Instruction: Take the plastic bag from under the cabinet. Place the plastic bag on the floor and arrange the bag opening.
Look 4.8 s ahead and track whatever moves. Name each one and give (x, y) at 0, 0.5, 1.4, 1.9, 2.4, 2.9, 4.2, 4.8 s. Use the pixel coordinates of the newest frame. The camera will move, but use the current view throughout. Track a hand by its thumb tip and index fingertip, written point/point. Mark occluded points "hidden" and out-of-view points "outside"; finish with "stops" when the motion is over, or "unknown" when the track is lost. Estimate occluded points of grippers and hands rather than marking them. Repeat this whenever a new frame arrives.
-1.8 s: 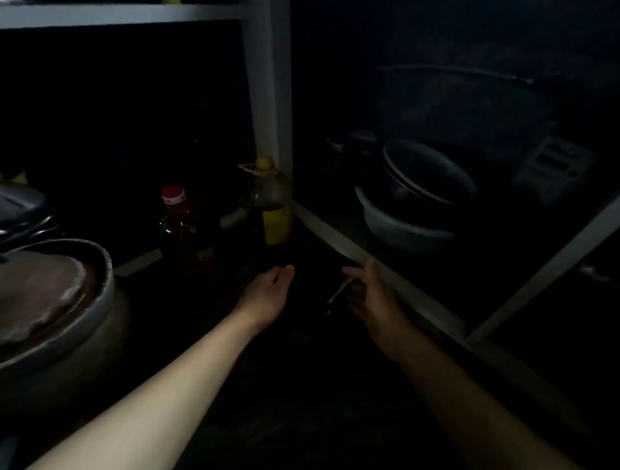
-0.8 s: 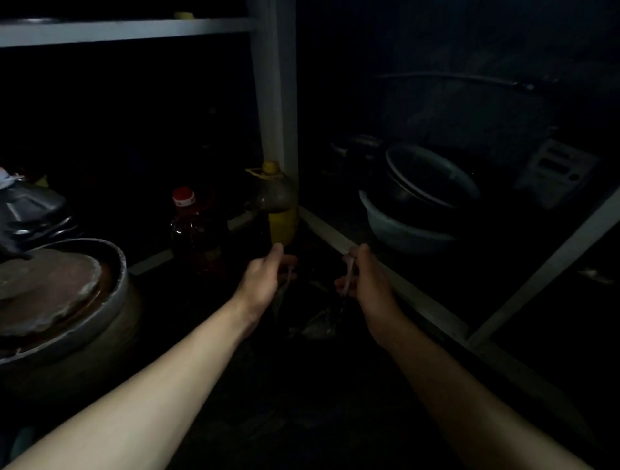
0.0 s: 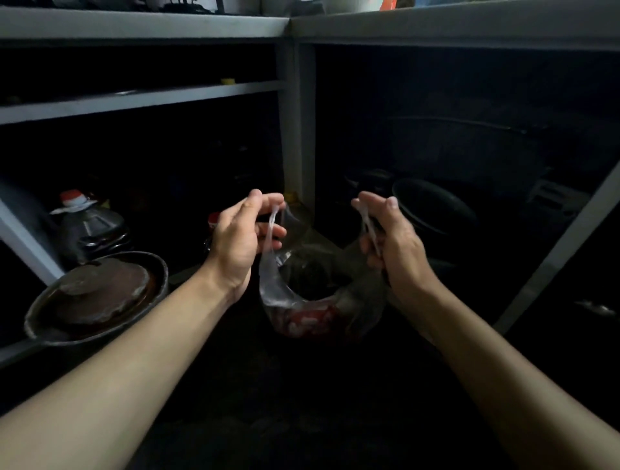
clear plastic bag with red print, containing a small carton: (320, 296) (265, 307) outside outside outside outside outside outside
left hand: (256, 192)/(284, 202) (135, 148)/(187, 159) outside outside outside outside outside outside
right hand: (386, 198)/(358, 192) (350, 143)/(309, 138) (25, 331)/(35, 282) outside outside outside outside outside

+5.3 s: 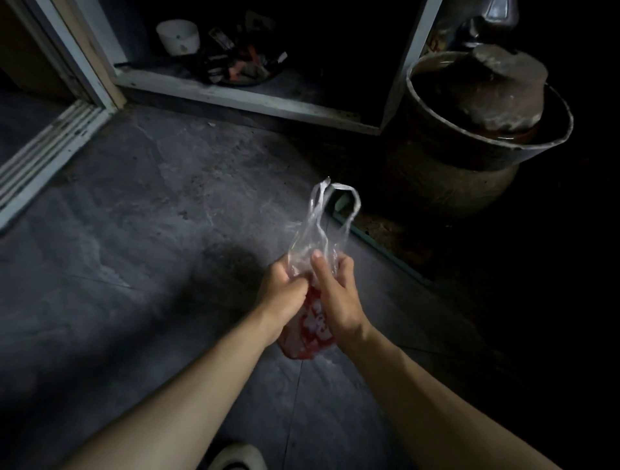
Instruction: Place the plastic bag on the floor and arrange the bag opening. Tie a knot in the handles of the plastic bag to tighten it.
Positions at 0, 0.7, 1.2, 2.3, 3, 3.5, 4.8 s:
clear plastic bag with red print, containing a small carton: (310, 300) (314, 309) (318, 316) (316, 334) (307, 308) (306, 311) (295, 309)
left hand: (318, 270)/(323, 262) (325, 320)/(293, 246) (329, 277)/(333, 278) (309, 327)/(314, 316) (309, 302)/(301, 282) (302, 280)/(310, 283) (297, 244)/(306, 264)
right hand: (310, 257)/(317, 258) (325, 252)/(314, 269) (299, 259)/(310, 261) (325, 252)/(310, 280) (300, 254)/(297, 264) (301, 270)/(298, 273) (305, 259)/(288, 260)

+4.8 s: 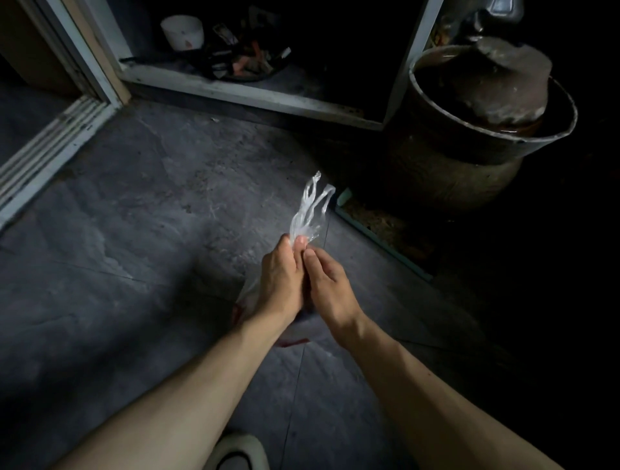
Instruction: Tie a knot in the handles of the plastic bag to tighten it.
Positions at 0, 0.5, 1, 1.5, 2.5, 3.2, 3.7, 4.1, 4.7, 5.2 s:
clear plastic bag with red print, containing a small carton: (295, 300) (307, 307) (308, 302) (307, 314) (308, 312) (303, 337) (302, 337) (307, 333) (309, 337) (307, 331)
left hand: (298, 236)/(307, 257) (305, 243)/(319, 250) (303, 245)/(314, 250) (304, 248)/(316, 249) (316, 248)/(299, 253) (288, 230)/(319, 259) (297, 250)/(319, 256) (313, 252)/(323, 266) (317, 255)/(316, 268) (305, 248)/(315, 253)
right hand: (306, 251)/(290, 253) (311, 247)/(299, 248) (316, 249)/(313, 256) (307, 248)/(299, 260) (327, 244)/(326, 257) (329, 236)/(311, 266) (290, 247)/(284, 259) (307, 251)/(301, 263) (307, 264)/(319, 281) (320, 267)/(306, 272)

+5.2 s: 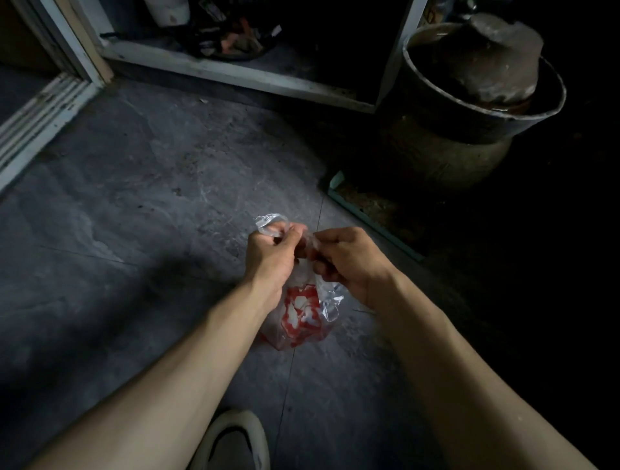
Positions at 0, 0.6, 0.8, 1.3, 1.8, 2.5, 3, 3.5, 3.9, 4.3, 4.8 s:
clear plastic bag with red print, containing a small carton: (302, 308) (298, 310) (299, 310) (300, 309) (303, 298) (304, 297) (303, 293) (302, 294) (301, 286) (301, 288) (303, 272)
left hand: (299, 227)/(309, 232) (299, 234)/(308, 235) (296, 233)/(306, 234) (297, 230)/(307, 233) (304, 230)/(312, 230) (309, 238)/(308, 237) (284, 219)/(295, 236) (267, 237)/(275, 257) (258, 240)/(266, 255) (304, 251)/(300, 233) (275, 223)/(288, 238)
right hand: (314, 245)/(300, 251) (299, 261)/(295, 274) (301, 262)/(298, 273) (304, 261)/(300, 276) (305, 254)/(315, 261) (310, 230)/(310, 242) (322, 229)/(317, 239) (342, 226)/(334, 233) (360, 224)/(349, 229) (308, 232)/(306, 242) (329, 228)/(314, 236)

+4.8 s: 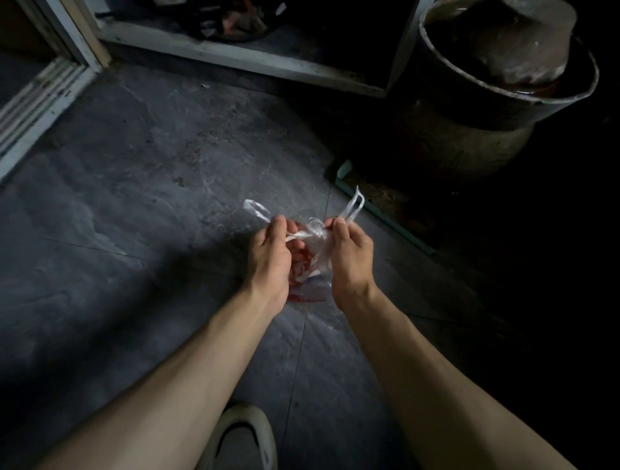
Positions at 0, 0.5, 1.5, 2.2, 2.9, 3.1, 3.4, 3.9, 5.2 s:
clear plastic bag with red print, containing a small carton: (311, 266) (310, 275) (311, 273) (307, 275) (312, 276) (312, 279) (310, 293) (316, 299) (314, 282)
left hand: (282, 215)/(296, 231) (271, 227)/(276, 246) (307, 226)/(318, 225) (298, 246)/(302, 246) (308, 225)/(320, 235) (307, 235)/(315, 251) (305, 247)/(313, 250) (311, 255)/(323, 262) (309, 225)/(316, 233)
right hand: (338, 220)/(323, 229) (345, 236)/(329, 244) (328, 235)/(311, 232) (330, 240)/(314, 243) (331, 236)/(313, 240) (332, 229)/(316, 233) (311, 236)/(300, 241) (307, 235)/(313, 254) (333, 226)/(310, 223)

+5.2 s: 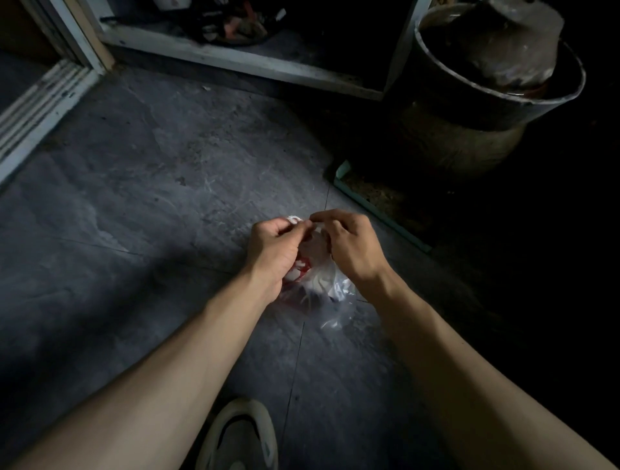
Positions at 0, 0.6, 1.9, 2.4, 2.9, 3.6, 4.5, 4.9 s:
left hand: (309, 222)/(316, 229) (308, 221)/(309, 222) (309, 217)/(301, 223) (307, 214)/(297, 219) (311, 216)/(299, 221) (310, 222)/(304, 226) (313, 228)/(309, 231) (322, 239)/(318, 240)
right hand: (332, 222)/(310, 219) (305, 234)/(306, 227) (318, 229)/(320, 246) (303, 230)/(313, 240) (310, 222)/(321, 239) (316, 227)/(319, 234) (318, 227)/(327, 245) (332, 239)/(322, 247)

